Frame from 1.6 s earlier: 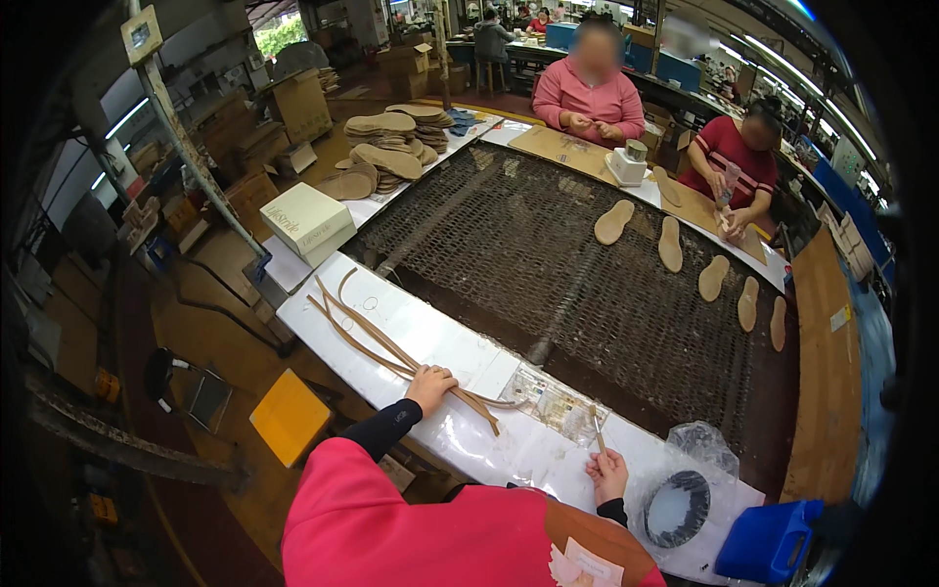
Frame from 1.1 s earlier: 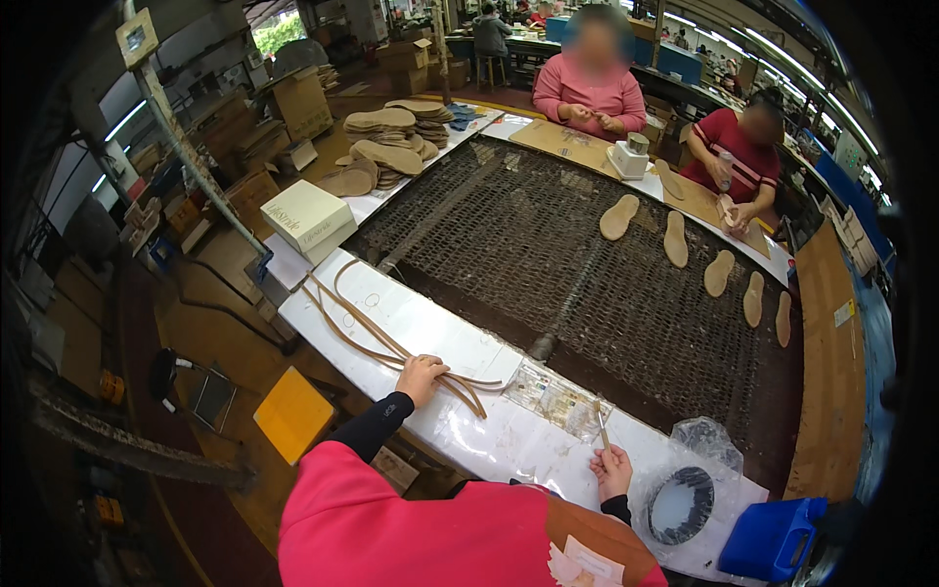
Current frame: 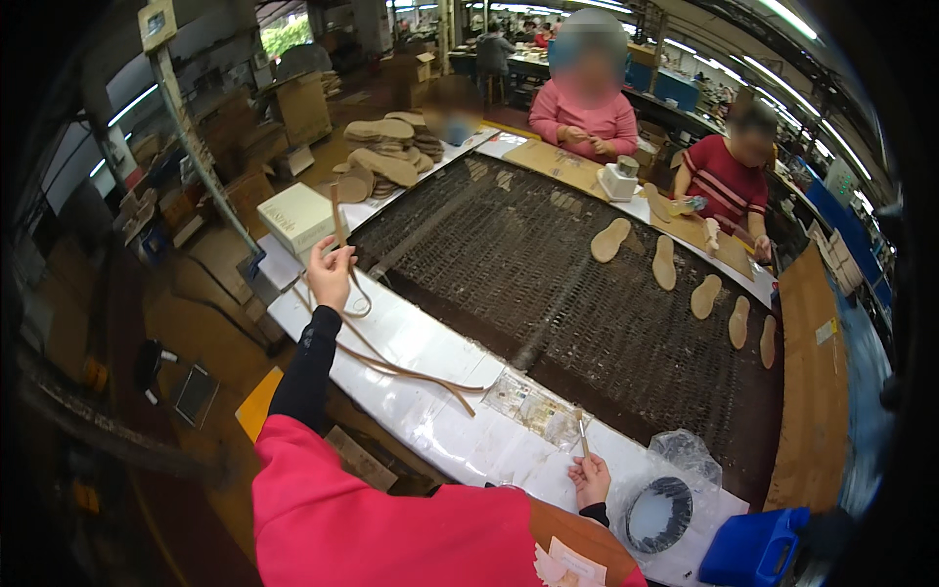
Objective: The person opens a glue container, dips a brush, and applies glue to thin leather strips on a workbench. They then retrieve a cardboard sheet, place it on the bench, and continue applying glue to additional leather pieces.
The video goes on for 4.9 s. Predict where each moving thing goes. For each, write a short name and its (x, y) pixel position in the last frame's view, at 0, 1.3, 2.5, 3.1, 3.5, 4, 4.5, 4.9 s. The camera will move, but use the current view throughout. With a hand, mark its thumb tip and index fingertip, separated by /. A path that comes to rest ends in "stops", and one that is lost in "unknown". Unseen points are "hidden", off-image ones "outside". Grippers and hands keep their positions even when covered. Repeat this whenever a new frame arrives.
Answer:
small glue brush: (582, 436) (578, 435) (617, 425) (609, 411) (610, 430) (624, 433) (577, 447) (562, 444)
single tan leather strip: (349, 271) (427, 403) (497, 465) (519, 456) (512, 467) (507, 466) stops
left hand: (344, 249)/(334, 239) (422, 421)/(432, 396) (461, 478)/(474, 480) (519, 464)/(528, 466) (517, 469)/(537, 470) (509, 469)/(530, 466) (506, 475)/(514, 472) (503, 474)/(506, 473)
right hand: (587, 460)/(587, 455) (583, 455)/(583, 450) (596, 437)/(606, 428) (590, 429)/(597, 420) (592, 443)/(600, 436) (606, 439)/(613, 431) (555, 469)/(565, 453) (531, 476)/(544, 459)

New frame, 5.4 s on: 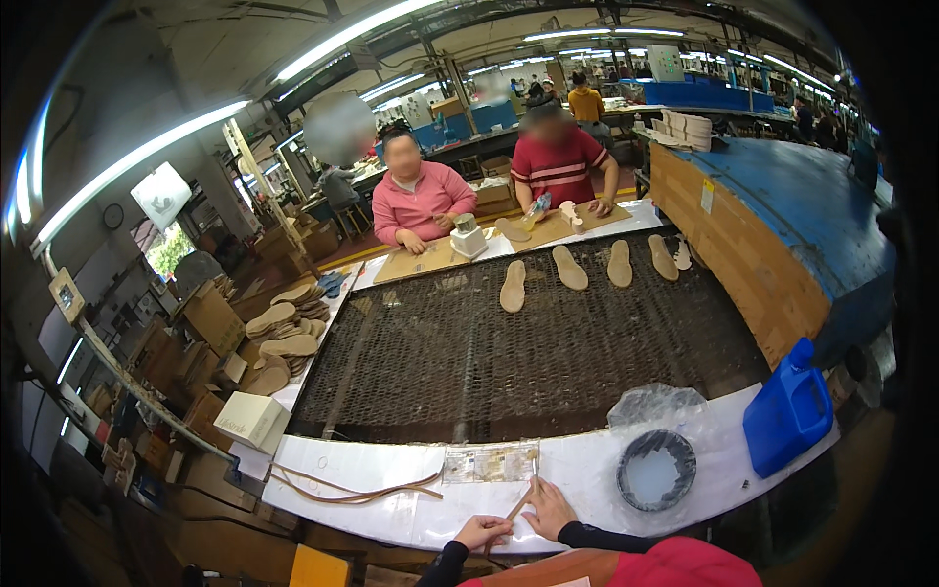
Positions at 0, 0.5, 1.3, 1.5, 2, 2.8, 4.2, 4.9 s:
small glue brush: (536, 475) (535, 484) (545, 472) (560, 461) (570, 471) (562, 453) (440, 488) (330, 575)
single tan leather strip: (506, 521) (507, 525) (511, 522) (517, 515) (520, 519) (520, 521) (447, 543) outside
left hand: (507, 526)/(511, 524) (509, 526)/(516, 523) (509, 527)/(519, 522) (510, 525)/(519, 519) (518, 526)/(527, 518) (519, 528)/(527, 519) (452, 559)/(460, 549) outside
right hand: (525, 515)/(528, 499) (526, 521)/(525, 499) (530, 514)/(537, 486) (542, 500)/(547, 479) (557, 498)/(558, 492) (554, 482)/(555, 466) (433, 499)/(435, 483) outside/(326, 576)

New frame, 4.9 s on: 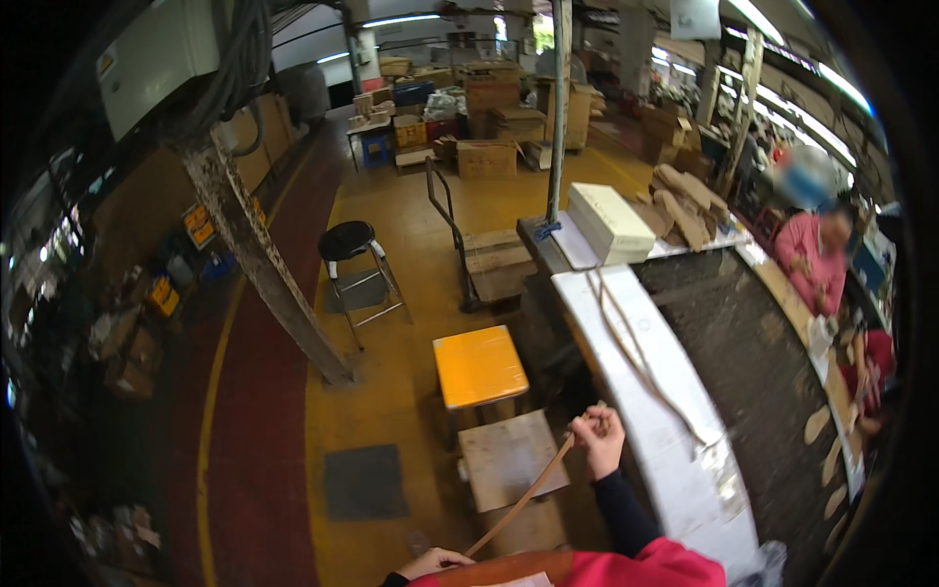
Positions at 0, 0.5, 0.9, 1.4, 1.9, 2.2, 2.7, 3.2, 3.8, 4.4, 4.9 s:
small glue brush: (599, 418) (522, 328) (494, 227) (465, 212) (473, 208) (470, 184) (466, 156) (482, 154) (523, 118) (567, 114) (585, 111)
single tan leather strip: (514, 511) (413, 413) (397, 272) (440, 215) (443, 189) (445, 177) (447, 162) (483, 139) (510, 123) (550, 118) (576, 115)
left hand: (462, 570)/(472, 564) (331, 492)/(338, 491) (319, 392)/(326, 394) (386, 256)/(390, 259) (435, 190)/(431, 199) (442, 195)/(433, 203) (464, 171)/(466, 175) (469, 167)/(466, 171) (444, 161)/(440, 164) (526, 115)/(525, 117) (539, 81)/(539, 83)
right hand: (578, 420)/(589, 412) (501, 324)/(516, 320) (472, 230)/(485, 226) (443, 218)/(455, 214) (453, 208)/(462, 210) (451, 185)/(459, 185) (451, 159)/(458, 159) (479, 154)/(483, 153) (515, 120)/(519, 120) (562, 115)/(565, 114) (584, 112)/(586, 111)

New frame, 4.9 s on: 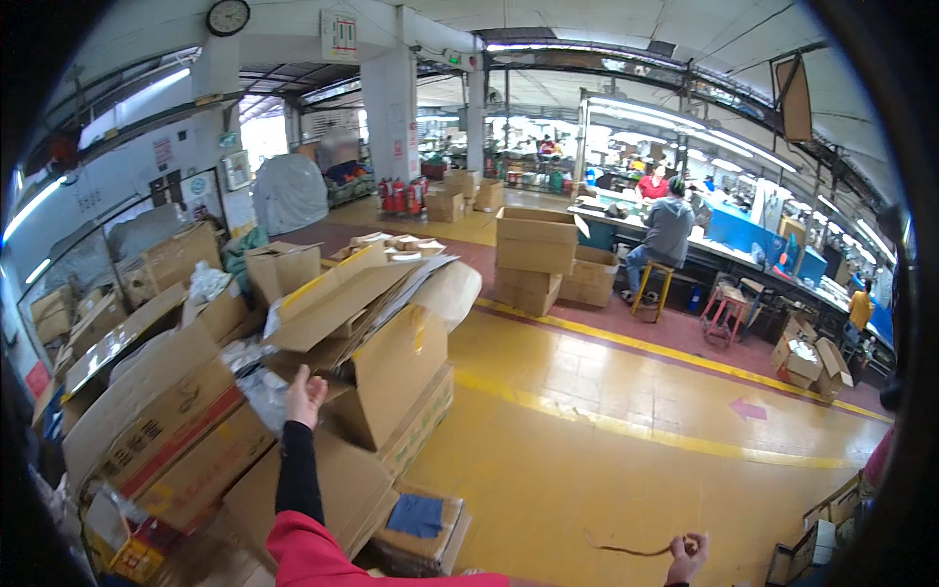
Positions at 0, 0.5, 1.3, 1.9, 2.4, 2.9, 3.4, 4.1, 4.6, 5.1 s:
small glue brush: (693, 546) outside hidden hidden hidden hidden hidden hidden hidden hidden
single tan leather strip: (634, 552) outside hidden hidden hidden hidden hidden hidden hidden hidden
left hand: (304, 371)/(309, 377) (339, 333)/(336, 320) unknown
right hand: (678, 539)/(687, 535) outside unknown

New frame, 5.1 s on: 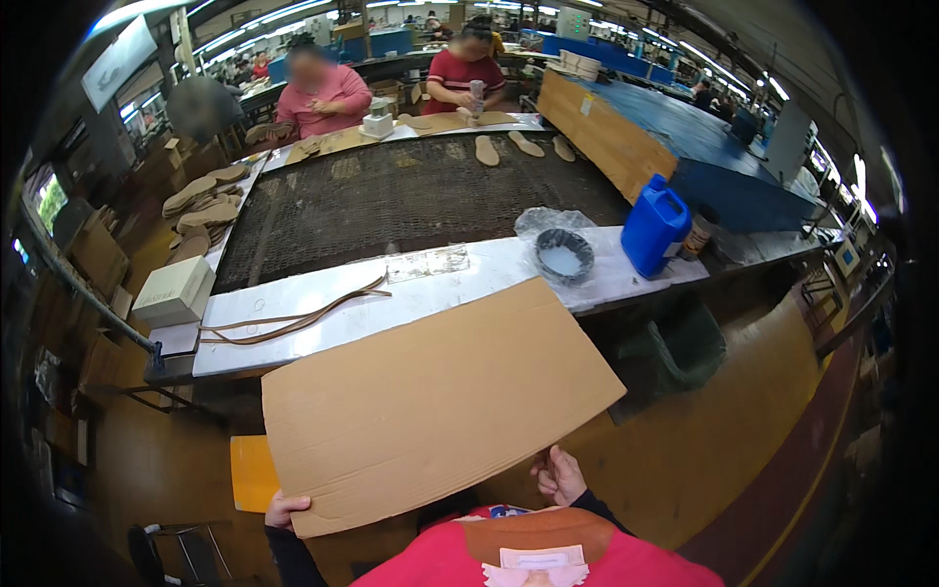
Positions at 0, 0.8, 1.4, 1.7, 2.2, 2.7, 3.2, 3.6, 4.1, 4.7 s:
single tan leather strip: hidden (533, 401) (468, 369) (442, 356) hidden hidden hidden hidden hidden (592, 326)
pair of tan leather strips: (301, 321) (304, 333) (286, 324) (294, 336) (298, 336) (302, 330) (314, 325) (318, 321) (328, 317) (328, 317)
brown cardboard sheet: (440, 408) (503, 332) (419, 302) (421, 311) (420, 316) (425, 312) (438, 312) stops
left hand: (308, 499)/(313, 469) (350, 310)/(347, 304) (322, 301)/(323, 299) (343, 328)/(340, 323) (350, 331)/(313, 305) (350, 323)/(318, 302) (361, 325)/(345, 313) (367, 328)/(343, 304) (458, 348)/(461, 313) (463, 354)/(467, 316)
right hand: (553, 447)/(543, 451) (565, 362)/(574, 361) (451, 326)/(454, 334) (473, 329)/(474, 333) (520, 348)/(522, 357) (517, 332)/(521, 338) (531, 330)/(537, 336) (579, 334)/(580, 341) (602, 284)/(604, 289) (590, 272)/(595, 278)

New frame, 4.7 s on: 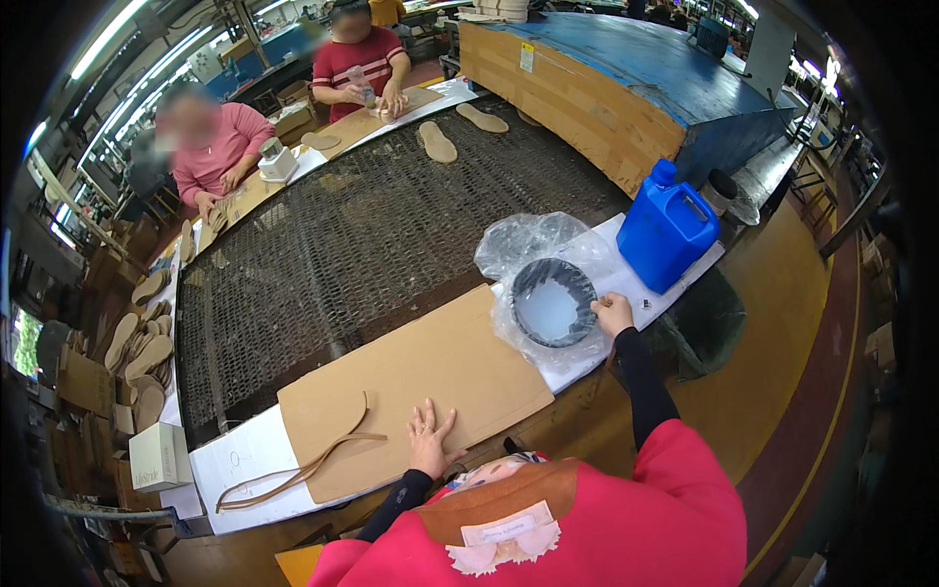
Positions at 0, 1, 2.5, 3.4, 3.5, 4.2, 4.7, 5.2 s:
small glue brush: hidden (626, 334) (451, 418) (434, 404) (431, 394) (430, 338) (455, 363) (456, 358)
single tan leather strip: (605, 374) hidden (465, 482) (404, 451) (404, 441) (425, 432) (437, 451) (430, 426)
pair of tan leather strips: (305, 471) (305, 471) (277, 486) (284, 478) stops
left hand: (463, 455)/(454, 412) (461, 452)/(450, 413) (310, 466)/(306, 452) (398, 454)/(417, 459) (401, 454)/(417, 456) (430, 452)/(435, 445) (446, 467)/(450, 462) (436, 439)/(440, 438)
right hand: (591, 304)/(598, 308) (602, 330)/(620, 326) (446, 446)/(447, 422) (407, 427)/(414, 398) (406, 421)/(411, 393) (420, 377)/(420, 365) (449, 397)/(443, 376) (453, 397)/(447, 385)

